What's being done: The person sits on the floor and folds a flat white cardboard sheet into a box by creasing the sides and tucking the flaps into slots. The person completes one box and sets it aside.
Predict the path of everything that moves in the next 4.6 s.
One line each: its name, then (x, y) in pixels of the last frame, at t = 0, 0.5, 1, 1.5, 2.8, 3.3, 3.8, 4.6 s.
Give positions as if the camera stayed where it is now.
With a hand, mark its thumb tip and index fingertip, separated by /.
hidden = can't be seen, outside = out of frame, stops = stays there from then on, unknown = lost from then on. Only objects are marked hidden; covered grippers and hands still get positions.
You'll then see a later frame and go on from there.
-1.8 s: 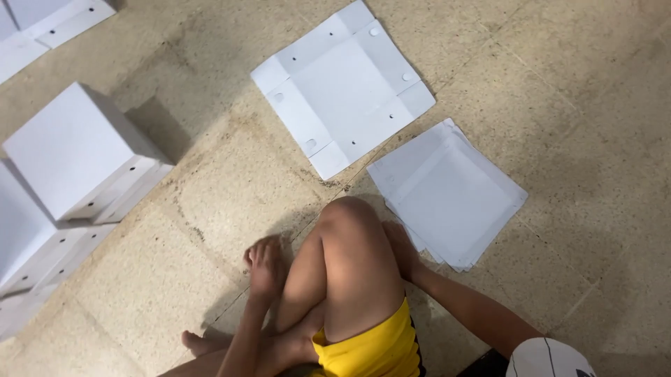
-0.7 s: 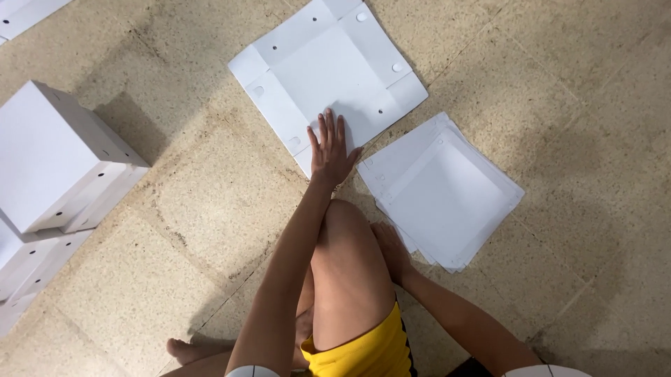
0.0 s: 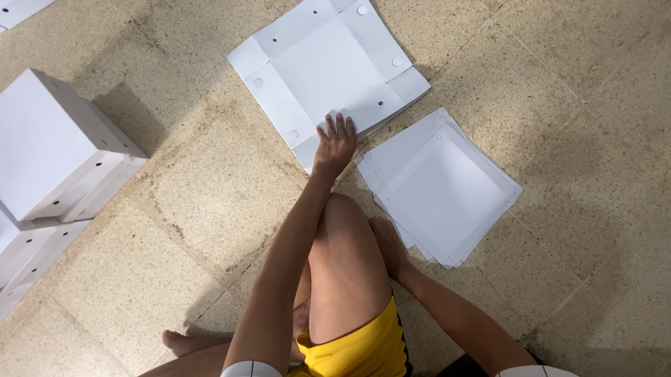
white die-cut cardboard box sheet with grey underside: (329, 74) (326, 73) (320, 63) (296, 67) (164, 245) (139, 254) (132, 254) (146, 250)
left hand: (355, 142)/(349, 122) (352, 139)/(353, 121) (338, 134)/(337, 110) (293, 139)/(287, 113) (200, 259)/(160, 255) (177, 271)/(147, 259) (182, 268)/(154, 255) (214, 261)/(197, 238)
right hand: (363, 244)/(362, 230) (364, 242)/(363, 224) (365, 245)/(364, 223) (365, 237)/(365, 218) (416, 183)/(413, 174) (238, 196)/(239, 175) (196, 247)/(188, 232) (223, 247)/(231, 241)

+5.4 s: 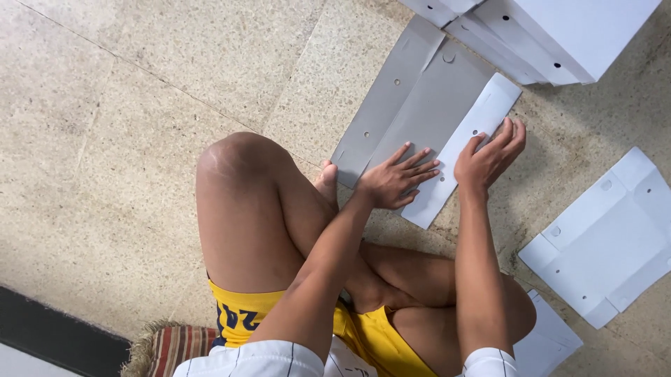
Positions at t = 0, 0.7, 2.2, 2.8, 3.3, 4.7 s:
white die-cut cardboard box sheet with grey underside: (428, 119) (427, 124) (425, 132) (443, 134) (448, 140) (459, 137)
left hand: (417, 194)/(440, 171) (414, 191)/(439, 171) (380, 92)/(363, 81) (423, 136)/(423, 118) (418, 137)/(442, 106) (444, 116)/(462, 80)
right hand: (482, 136)/(499, 126) (454, 135)/(488, 107) (457, 162)/(470, 139) (462, 159)/(475, 137) (453, 160)/(473, 135) (458, 133)/(495, 110)

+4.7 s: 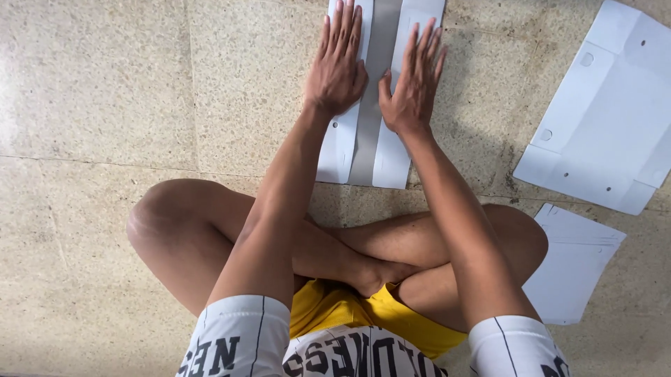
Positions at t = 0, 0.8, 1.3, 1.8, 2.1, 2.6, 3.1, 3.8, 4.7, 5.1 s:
white die-cut cardboard box sheet with grey underside: (374, 84) (371, 91) (370, 112) (366, 191) (366, 191) (366, 191) (366, 191) (366, 191) (366, 191) (376, 114)
left hand: (363, 63)/(361, 14) (359, 65)/(364, 27) (327, 116)/(341, 72) (349, 201)/(342, 173) (353, 243)/(339, 235) (351, 255)/(340, 254) (352, 255)/(347, 246) (350, 257)/(345, 246) (323, 165)/(318, 128) (331, 159)/(335, 127)
right hand: (388, 73)/(412, 30) (388, 70)/(406, 32) (408, 100)/(413, 70) (369, 219)/(380, 191) (358, 270)/(362, 252) (356, 254)/(359, 240) (361, 254)/(360, 242) (359, 251)/(359, 239) (417, 178)/(417, 148) (403, 180)/(400, 145)

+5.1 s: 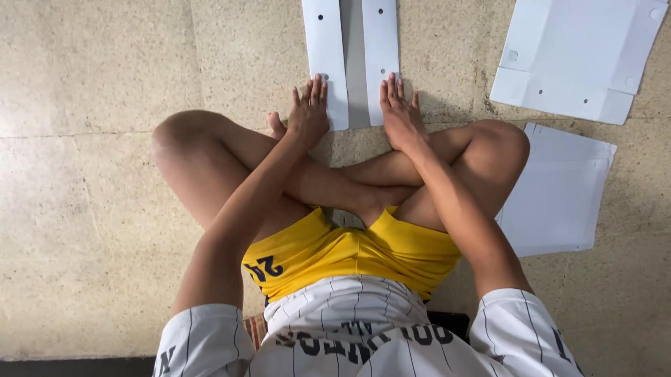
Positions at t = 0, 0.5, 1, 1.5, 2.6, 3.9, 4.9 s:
white die-cut cardboard box sheet with grey underside: (353, 45) (357, 93) (362, 89) (350, 69) (350, 84) stops
left hand: (326, 114)/(325, 82) (347, 120)/(331, 82) (344, 117)/(346, 96) (317, 106)/(317, 75) (298, 132)/(309, 108) (292, 106)/(300, 99) (328, 145)/(313, 109)
right hand: (391, 118)/(382, 82) (373, 115)/(404, 88) (405, 107)/(417, 84) (415, 98)/(421, 59) (394, 143)/(413, 88) (397, 101)/(402, 98) (375, 155)/(397, 127)

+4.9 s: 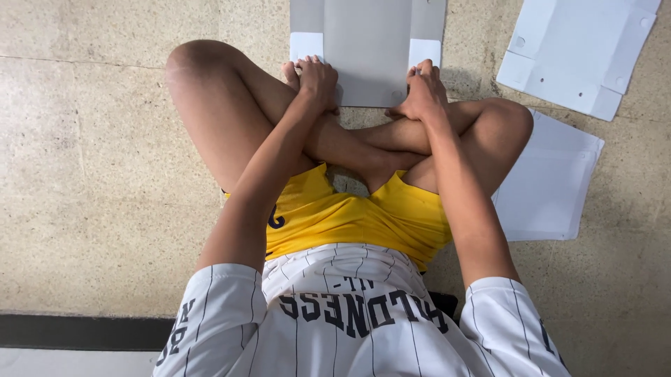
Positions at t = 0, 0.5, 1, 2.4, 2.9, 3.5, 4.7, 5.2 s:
white die-cut cardboard box sheet with grey underside: (367, 29) (362, 36) (362, 40) (367, 19) (346, 23) (336, 40) (320, 49) (314, 59)
left hand: (335, 107)/(323, 70) (337, 98)/(317, 61) (336, 67)/(320, 63) (345, 104)/(359, 80) (348, 110)/(353, 112) (343, 123)/(368, 77) (361, 102)/(371, 58) (362, 87)/(371, 55)
right hand: (383, 115)/(407, 91) (386, 107)/(407, 60) (393, 78)/(410, 49) (391, 81)/(398, 53) (375, 68)/(392, 34) (389, 44)/(405, 11) (373, 102)/(371, 104) (360, 104)/(361, 110)

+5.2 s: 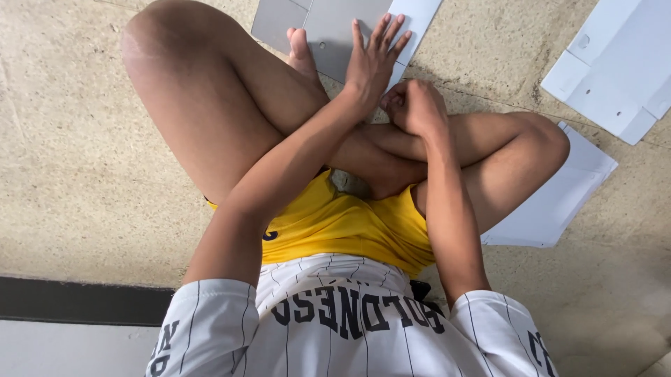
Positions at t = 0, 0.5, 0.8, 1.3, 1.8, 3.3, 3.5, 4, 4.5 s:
white die-cut cardboard box sheet with grey underside: (339, 23) (341, 31) (340, 36) (342, 31) (347, 14) (344, 47) (345, 44) (346, 48) (361, 11)
left hand: (391, 68)/(412, 30) (383, 81)/(409, 32) (383, 83)/(410, 33) (388, 81)/(412, 26) (392, 65)/(417, 12) (396, 80)/(408, 43) (397, 87)/(397, 67) (413, 62)/(413, 58) (447, 13)/outside
right hand: (387, 102)/(388, 110) (406, 63)/(400, 68) (427, 29)/(422, 28) unknown

